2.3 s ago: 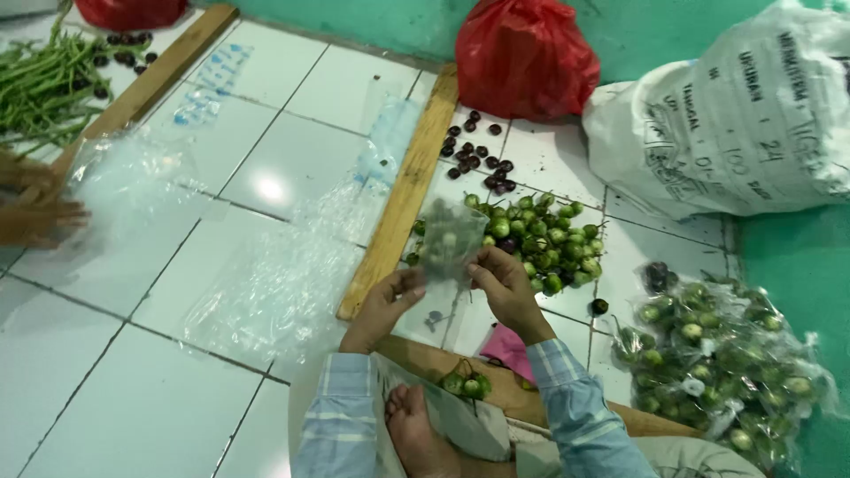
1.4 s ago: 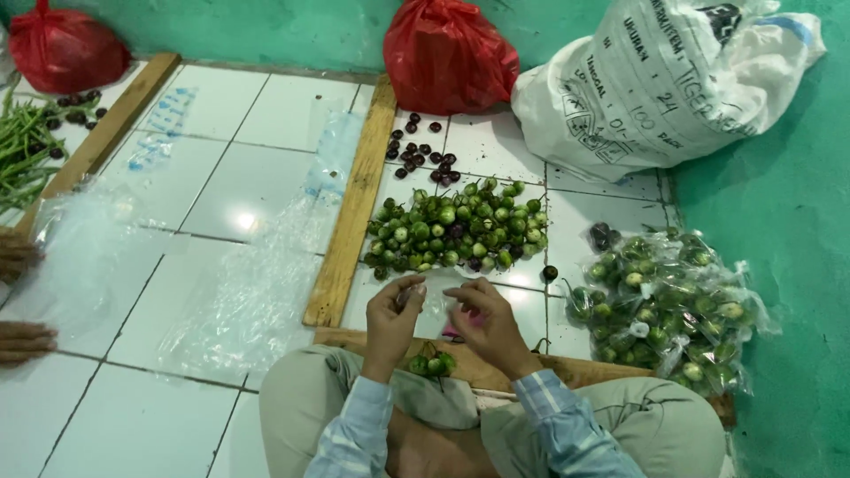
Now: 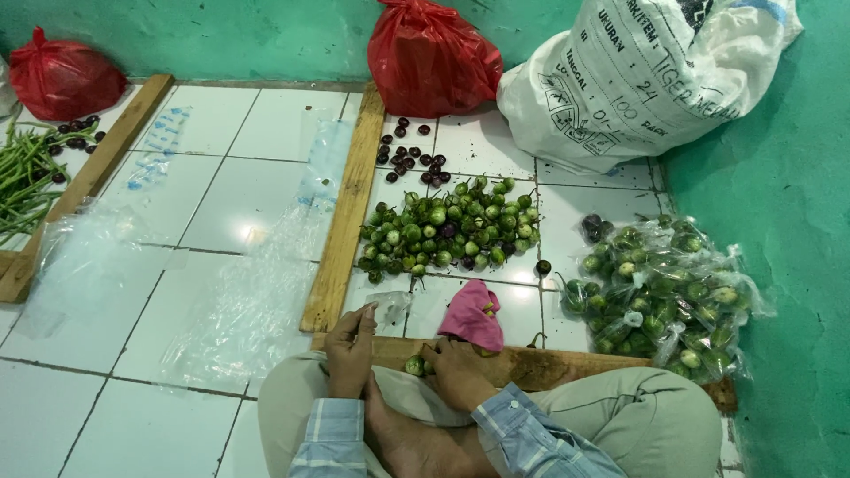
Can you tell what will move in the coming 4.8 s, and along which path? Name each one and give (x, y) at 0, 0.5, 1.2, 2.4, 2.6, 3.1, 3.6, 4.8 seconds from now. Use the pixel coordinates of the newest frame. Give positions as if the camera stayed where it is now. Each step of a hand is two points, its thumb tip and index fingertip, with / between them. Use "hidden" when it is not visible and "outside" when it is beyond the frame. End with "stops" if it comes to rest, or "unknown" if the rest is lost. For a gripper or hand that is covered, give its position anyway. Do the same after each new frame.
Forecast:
small clear plastic bag: (389, 309) (401, 299) (451, 307) (470, 310) (468, 310) (469, 310) (449, 313) (424, 328)
pair of small green eggplants: hidden (458, 320) (477, 306) (490, 312) (494, 307) (478, 304) hidden hidden
small round green eggplant: (416, 365) (416, 365) (416, 365) (416, 365) (416, 365) (416, 365) (416, 365) (428, 324)
left hand: (370, 314)/(377, 304) (392, 301)/(397, 294) (452, 305)/(456, 292) (467, 296)/(476, 287) (463, 291)/(471, 282) (467, 300)/(480, 287) (435, 301)/(443, 291) (413, 310)/(421, 305)
right hand: (426, 379)/(420, 352) (453, 326)/(442, 303) (462, 314)/(473, 299) (467, 311)/(481, 297) (482, 321)/(486, 290) (464, 312)/(472, 297) (461, 308)/(454, 294) (419, 339)/(421, 316)

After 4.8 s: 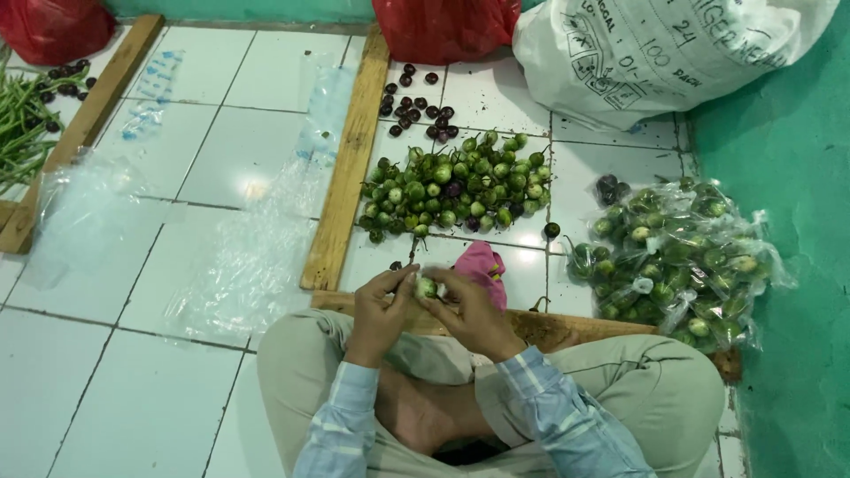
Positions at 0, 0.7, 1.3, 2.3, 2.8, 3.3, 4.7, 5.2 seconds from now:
small clear plastic bag: (422, 289) (441, 285) (455, 278) (477, 302) (480, 312) (502, 373) (466, 303) (479, 300)
left hand: (411, 271)/(420, 265) (425, 273)/(436, 266) (423, 260)/(430, 227) (478, 320)/(482, 317) (464, 301)/(468, 299) (515, 353)/(525, 362) (462, 301)/(464, 287) (472, 298)/(476, 287)
right hand: (417, 300)/(420, 276) (437, 298)/(449, 277) (459, 284)/(471, 282) (505, 300)/(490, 292) (501, 315)/(480, 307) (515, 343)/(499, 347) (472, 307)/(467, 287) (491, 307)/(482, 283)

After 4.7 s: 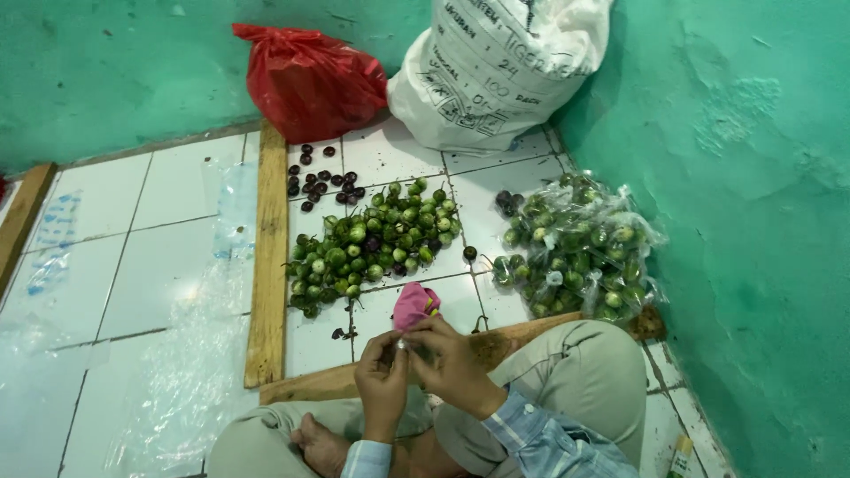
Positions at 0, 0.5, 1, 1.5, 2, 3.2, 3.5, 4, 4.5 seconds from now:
small clear plastic bag: (404, 348) (417, 341) (431, 321) (477, 299) (570, 271) hidden hidden hidden hidden
pink cloth: (416, 305) (416, 305) (416, 305) (416, 305) (416, 305) (401, 315) (404, 318) (387, 341) (404, 331)
left hand: (403, 347)/(402, 333) (413, 341)/(413, 329) (428, 323)/(431, 321) (471, 285)/(470, 296) (574, 292)/(565, 260) (411, 382)/(413, 363) (417, 380)/(419, 362) (393, 360)/(386, 345) (377, 336)/(363, 313)
right hand: (405, 351)/(397, 333) (425, 345)/(409, 326) (435, 318)/(439, 289) (474, 305)/(474, 289) (593, 257)/(595, 250) (406, 337)/(408, 304) (413, 335)/(402, 313) (399, 328)/(390, 323) (425, 320)/(434, 299)

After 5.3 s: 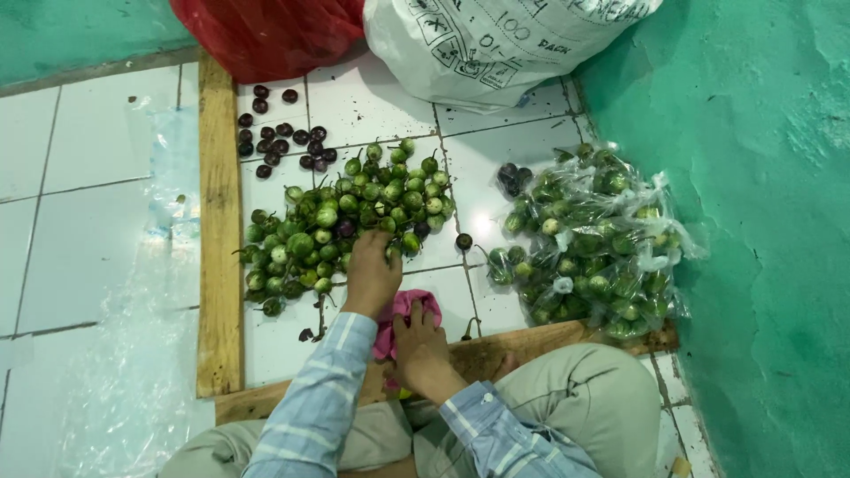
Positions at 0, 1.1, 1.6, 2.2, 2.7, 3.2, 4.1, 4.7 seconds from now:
pink cloth: (402, 319) (388, 331) (362, 353) (372, 355) (375, 343) (377, 359) (366, 356) (379, 340)
small green eggplant with stem: hidden hidden hidden (356, 313) hidden hidden hidden (373, 330)
left hand: (394, 252)/(393, 238) (353, 251)/(339, 246) (350, 316)/(343, 310) (342, 320)/(342, 306) (372, 342)/(361, 314) (375, 341)/(364, 312) (364, 325)/(359, 314) (379, 340)/(368, 315)
right hand: (390, 371)/(400, 318) (412, 334)/(405, 317) (375, 345)/(372, 315) (384, 340)/(363, 335) (373, 328)/(371, 316) (366, 332)/(367, 328) (356, 347)/(363, 332) (371, 323)/(376, 327)

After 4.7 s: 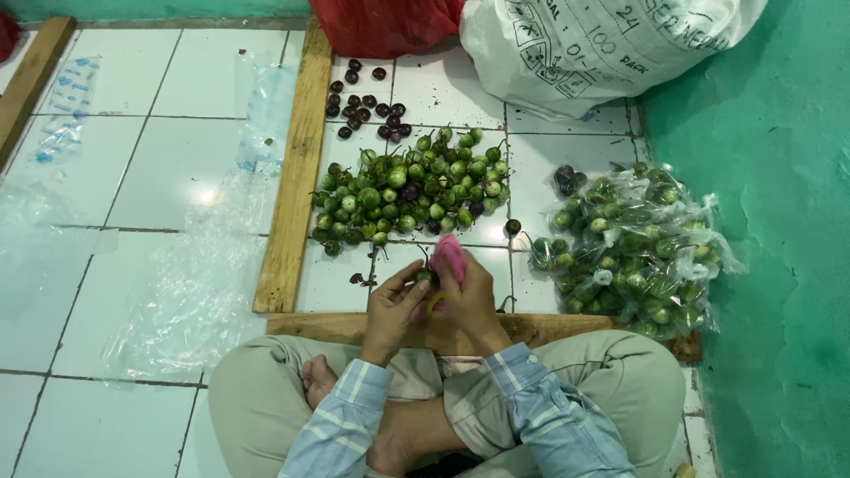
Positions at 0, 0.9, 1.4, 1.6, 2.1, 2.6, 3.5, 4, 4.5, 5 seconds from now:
pink cloth: (449, 263) (439, 267) (433, 275) (455, 269) (457, 269) (468, 267) (480, 246) (488, 237) (493, 236) (515, 236)
small green eggplant with stem: (425, 276) (414, 276) (423, 289) (414, 307) (424, 335) (420, 321) hidden hidden hidden hidden
small pale green eggplant: hidden hidden hidden hidden hidden hidden hidden hidden (498, 169) (520, 190)
left hand: (429, 284)/(422, 263) (414, 279)/(415, 262) (420, 288)/(421, 273) (417, 311)/(404, 301) (409, 346)/(408, 328) (422, 328)/(398, 312) (490, 252)/(492, 230) (499, 203)/(505, 195) (500, 207)/(508, 192) (494, 212)/(498, 188)
right hand: (432, 261)/(434, 267) (439, 264)/(423, 266) (431, 274)/(430, 276) (455, 257)/(452, 262) (442, 257)/(440, 268) (457, 255)/(452, 261) (481, 238)/(463, 239) (494, 224)/(477, 229) (506, 221)/(485, 227) (537, 205)/(498, 236)

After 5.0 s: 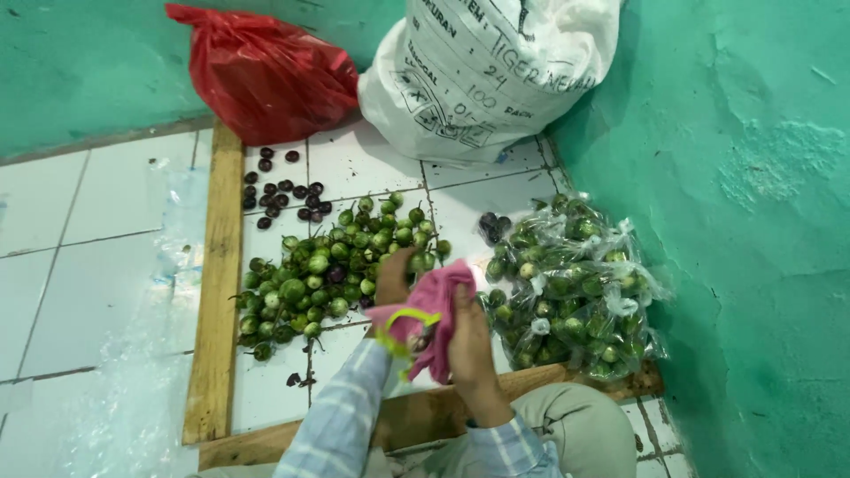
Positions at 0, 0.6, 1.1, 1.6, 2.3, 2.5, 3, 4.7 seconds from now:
pink cloth: (428, 315) (379, 370) (377, 396) (380, 380) (370, 379) (376, 378) (371, 382) (440, 329)
small pale green eggplant: (442, 248) (460, 237) stops
left hand: (423, 275)/(422, 250) (387, 354)/(376, 334) (376, 387)/(363, 357) (374, 389)/(366, 366) (358, 375)/(355, 356) (351, 377)/(354, 360) (338, 379)/(346, 364) (457, 280)/(443, 272)
right hand: (438, 281)/(415, 313) (362, 353)/(359, 331) (363, 370)/(348, 363) (372, 345)/(373, 385) (345, 369)/(356, 392) (366, 355)/(367, 390) (353, 364)/(370, 394) (430, 321)/(424, 321)

